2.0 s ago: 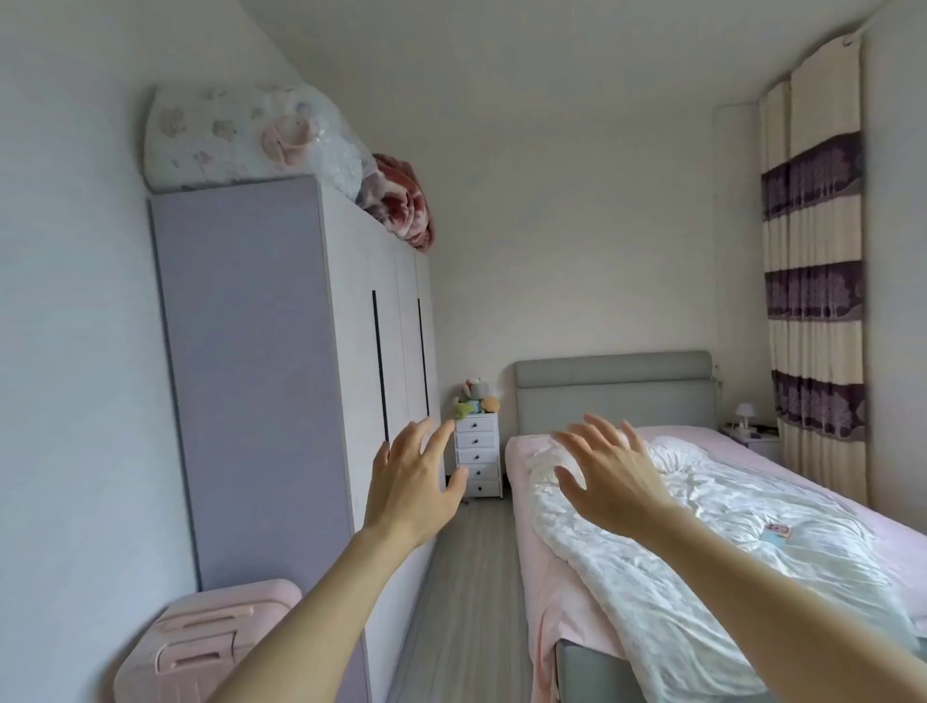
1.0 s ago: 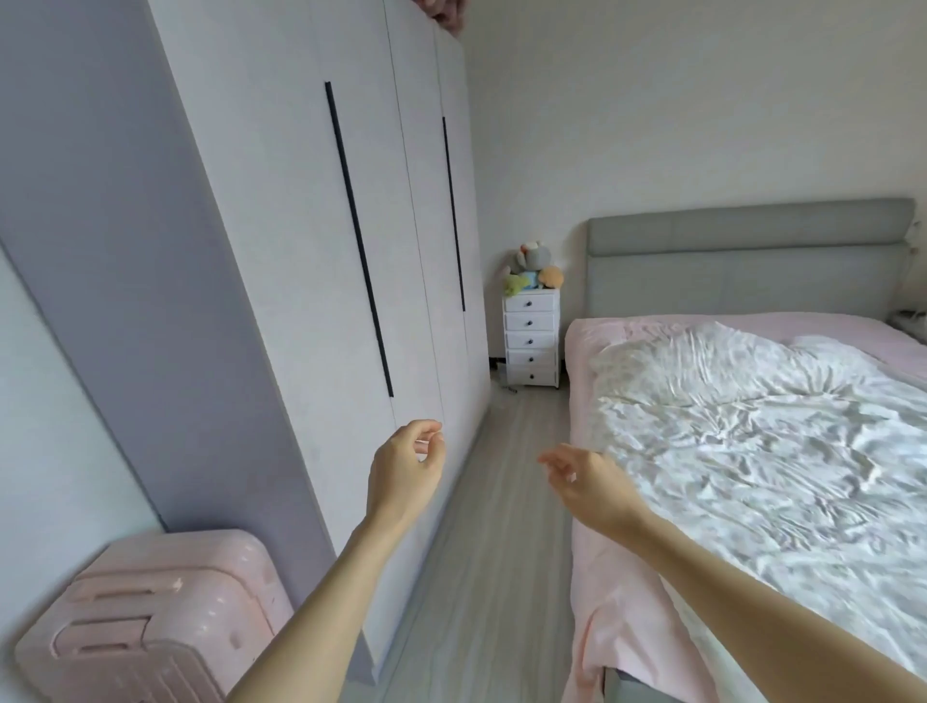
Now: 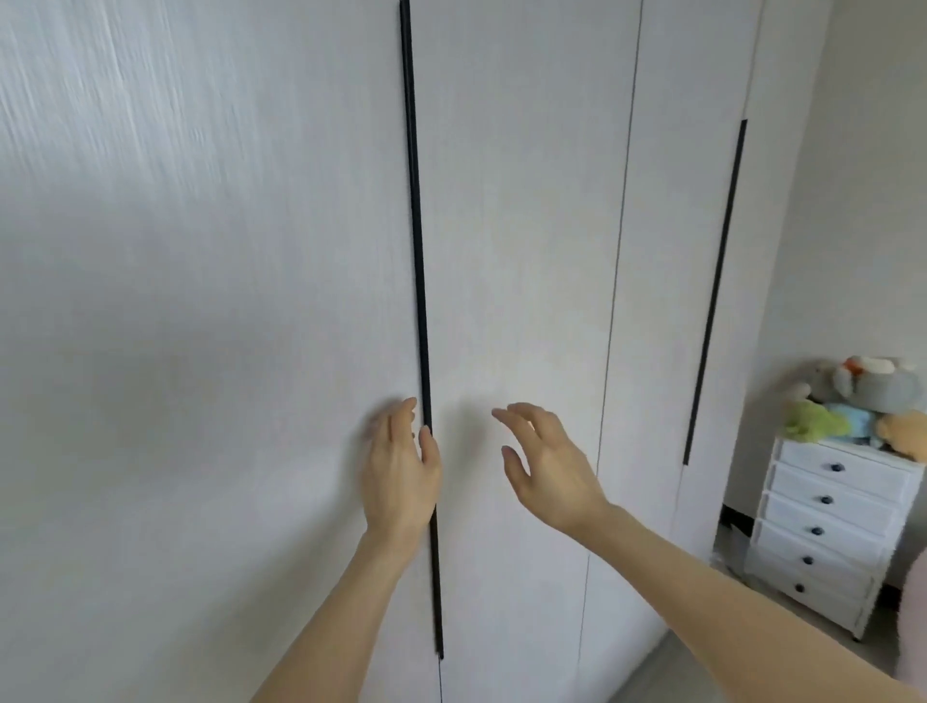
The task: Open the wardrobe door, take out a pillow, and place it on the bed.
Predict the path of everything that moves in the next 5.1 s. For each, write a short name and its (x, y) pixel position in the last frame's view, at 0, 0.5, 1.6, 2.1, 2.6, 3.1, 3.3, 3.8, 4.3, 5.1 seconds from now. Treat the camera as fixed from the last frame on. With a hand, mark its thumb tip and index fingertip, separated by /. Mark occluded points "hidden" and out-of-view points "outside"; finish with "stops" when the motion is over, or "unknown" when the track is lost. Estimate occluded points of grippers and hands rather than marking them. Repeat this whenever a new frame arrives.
wardrobe door with long black handle: (217, 341) (209, 336) (449, 537) outside hidden outside stops
plain wardrobe door: (514, 319) (514, 319) (514, 319) (514, 319) (514, 319) (501, 342) (516, 322) (592, 371) (743, 390) (786, 320)
left hand: (419, 429)/(410, 402) (429, 408)/(420, 399) (522, 636)/(533, 634) unknown
right hand: (510, 443)/(497, 408) (471, 422)/(449, 381) (524, 626)/(491, 562) unknown

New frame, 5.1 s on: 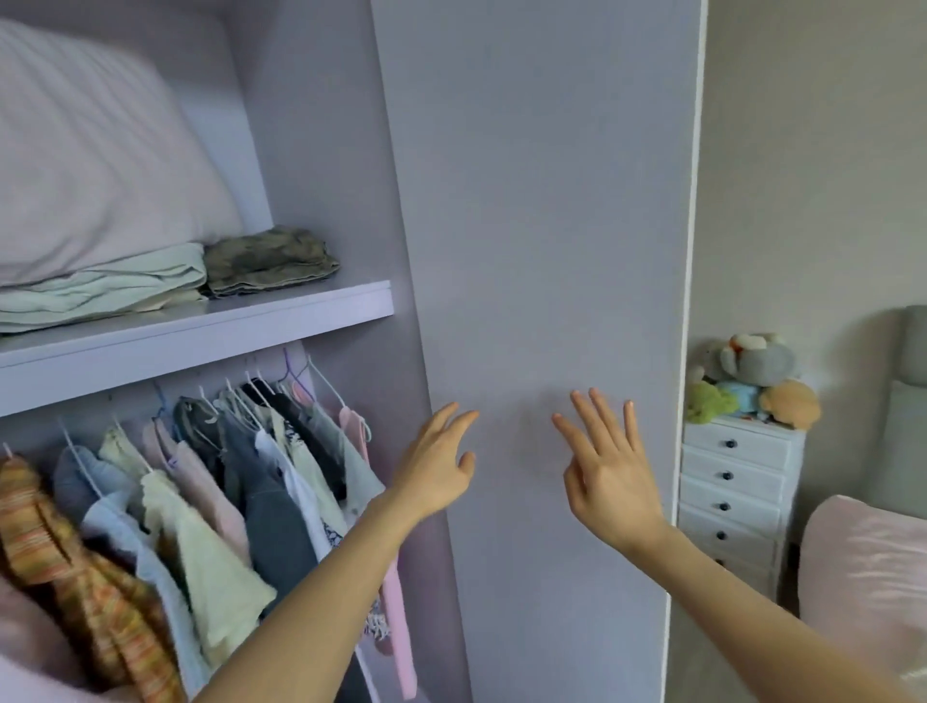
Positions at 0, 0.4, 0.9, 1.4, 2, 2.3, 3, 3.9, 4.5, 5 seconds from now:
plain wardrobe door: (550, 333) (548, 415) stops
pale pink pillow with bow: (87, 167) (87, 167) (87, 167) outside outside outside (41, 47) hidden hidden hidden
left hand: (469, 448)/(474, 405) (106, 345)/(111, 310) outside outside outside outside outside unknown
right hand: (583, 457)/(561, 418) (273, 367)/(257, 345) (6, 196)/outside outside outside outside outside unknown

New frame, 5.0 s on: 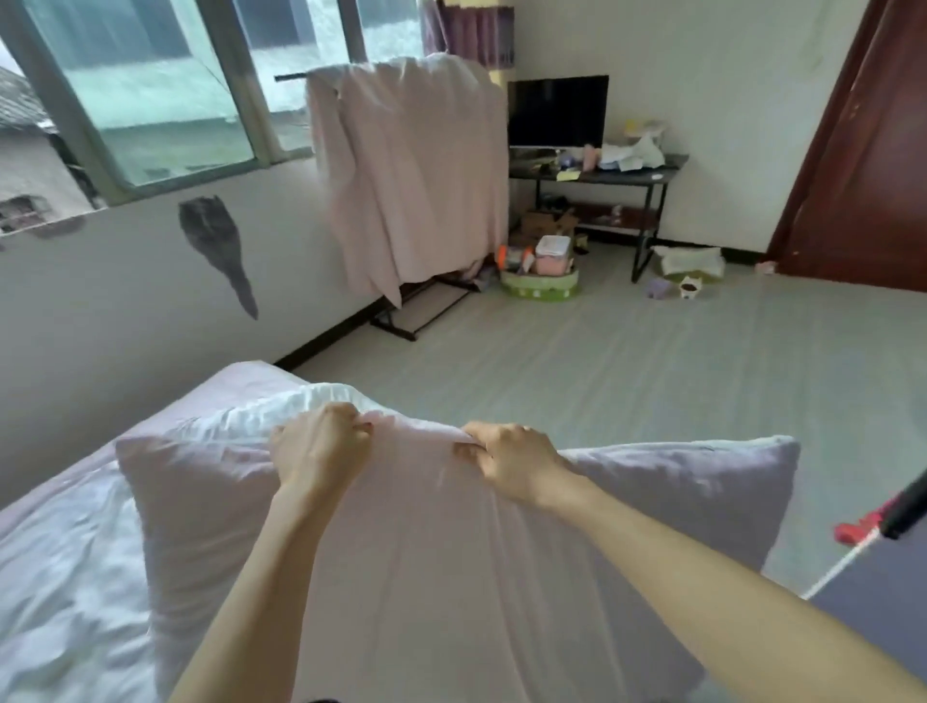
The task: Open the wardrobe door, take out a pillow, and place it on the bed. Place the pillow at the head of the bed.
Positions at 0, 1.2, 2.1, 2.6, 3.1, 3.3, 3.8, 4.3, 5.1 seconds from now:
wardrobe door with long black handle: (881, 609) outside hidden hidden hidden hidden hidden hidden hidden
left hand: (355, 413)/(357, 428) outside unknown
right hand: (464, 437)/(461, 430) outside unknown

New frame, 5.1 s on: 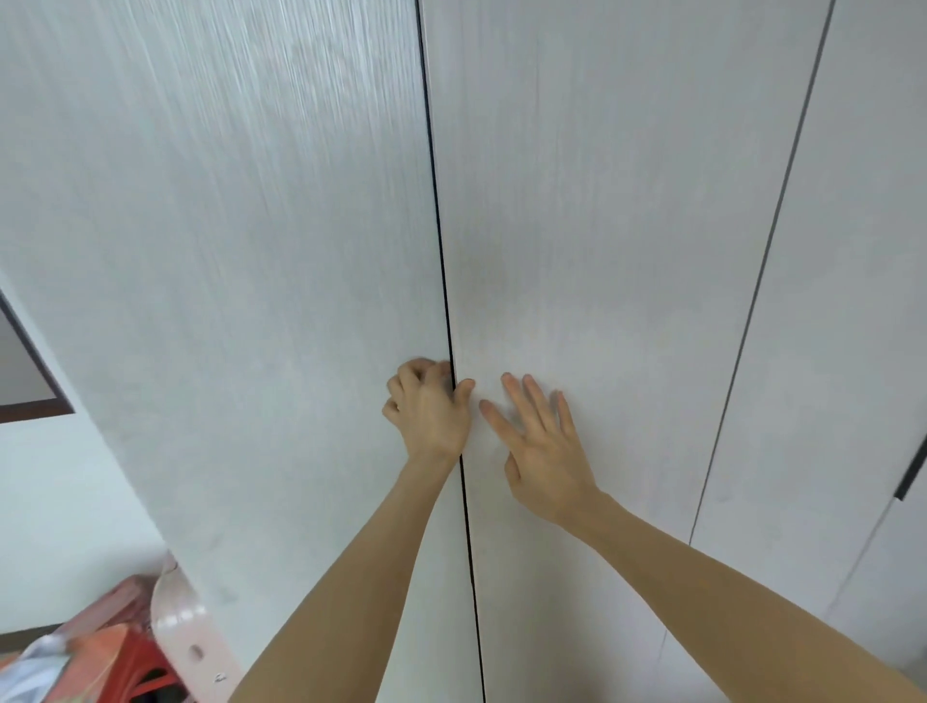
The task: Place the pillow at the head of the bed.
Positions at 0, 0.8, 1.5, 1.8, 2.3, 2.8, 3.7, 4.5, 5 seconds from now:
left hand: (464, 376)/(445, 369) (447, 420)/(427, 368) unknown
right hand: (523, 458)/(490, 399) (507, 447)/(482, 411) outside unknown

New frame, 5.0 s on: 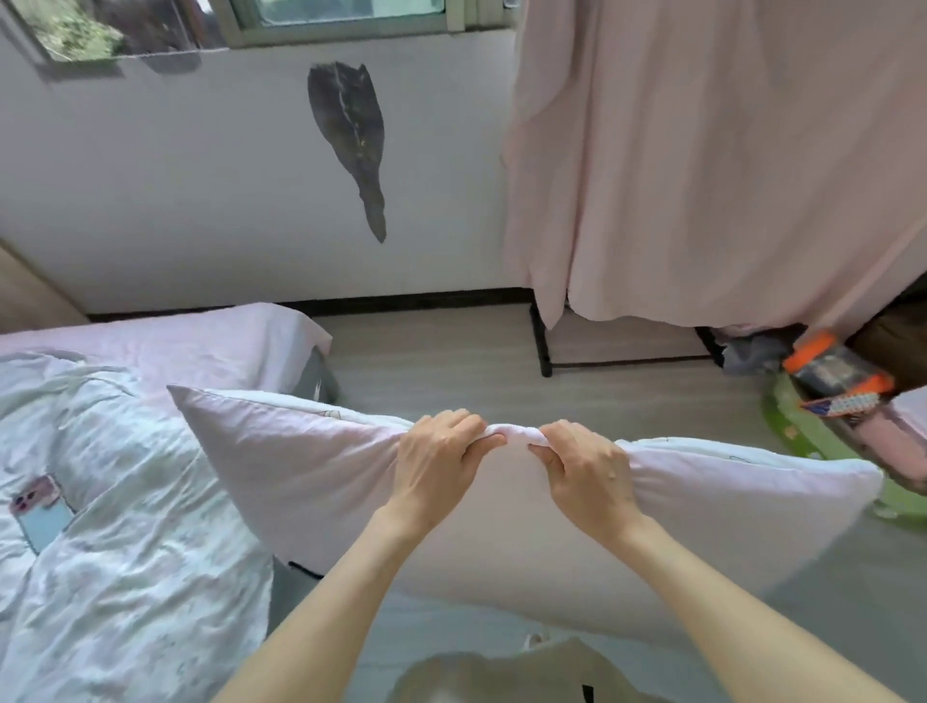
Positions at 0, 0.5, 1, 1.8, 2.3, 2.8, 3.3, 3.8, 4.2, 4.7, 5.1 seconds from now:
pale pink pillow with bow: (500, 522) (408, 311) (303, 192) (125, 188) outside outside outside outside outside outside outside
left hand: (496, 417)/(461, 449) (387, 235)/(372, 259) (270, 130)/(267, 157) (56, 131)/(59, 148) outside outside outside outside outside outside outside
right hand: (542, 434)/(548, 446) (419, 238)/(426, 250) (294, 129)/(301, 141) (86, 129)/(80, 129) outside outside outside outside outside outside outside

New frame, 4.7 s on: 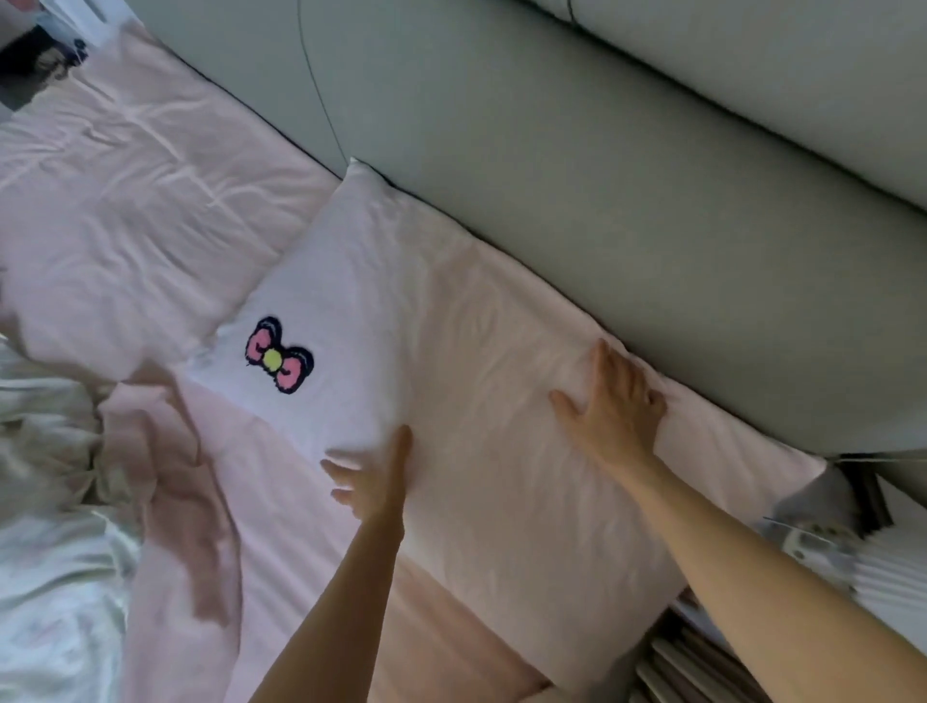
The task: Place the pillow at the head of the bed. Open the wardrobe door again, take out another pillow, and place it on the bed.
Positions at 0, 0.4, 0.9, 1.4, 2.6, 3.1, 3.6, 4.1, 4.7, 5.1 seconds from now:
pale pink pillow with bow: (485, 420) (440, 443) (423, 469) (441, 419) (442, 429) (442, 429) hidden hidden hidden hidden
left hand: (409, 428)/(333, 456) (286, 469)/(294, 476) (342, 531)/(312, 549) (397, 518)/(349, 536) outside outside unknown
right hand: (557, 391)/(605, 342) (563, 384)/(560, 398) (518, 446)/(540, 437) (563, 371)/(571, 335) outside outside unknown

